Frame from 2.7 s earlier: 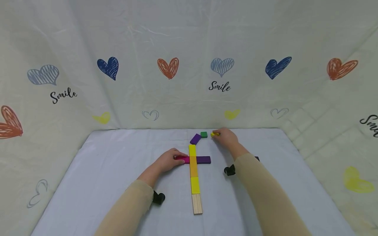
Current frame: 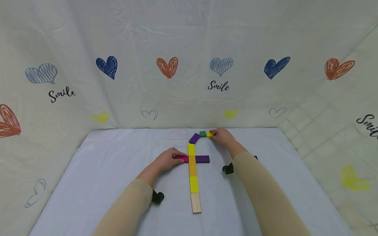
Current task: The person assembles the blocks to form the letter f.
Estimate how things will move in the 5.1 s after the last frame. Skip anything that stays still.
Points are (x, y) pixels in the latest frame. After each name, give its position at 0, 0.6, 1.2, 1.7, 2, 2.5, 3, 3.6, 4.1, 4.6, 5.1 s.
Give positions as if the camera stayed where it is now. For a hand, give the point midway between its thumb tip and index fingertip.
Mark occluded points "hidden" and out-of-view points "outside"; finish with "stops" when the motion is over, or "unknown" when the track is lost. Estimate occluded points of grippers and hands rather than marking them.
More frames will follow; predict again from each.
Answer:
small dark purple block: (256, 157) (256, 157) (256, 157) (256, 157) (256, 157) (253, 159) (254, 159) (242, 150) (225, 143) (217, 139) (216, 139)
right hand: (215, 135) (217, 133) (224, 135) (240, 142) (252, 149) (258, 158) (258, 159) (245, 150) (229, 143) (221, 140) (221, 140)

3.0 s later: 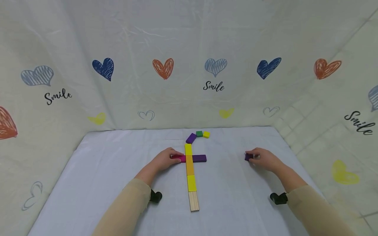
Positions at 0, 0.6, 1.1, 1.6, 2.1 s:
small dark purple block: (249, 157) (237, 149) (221, 142) (213, 139) (212, 138)
right hand: (253, 157) (241, 149) (225, 142) (217, 140) (217, 140)

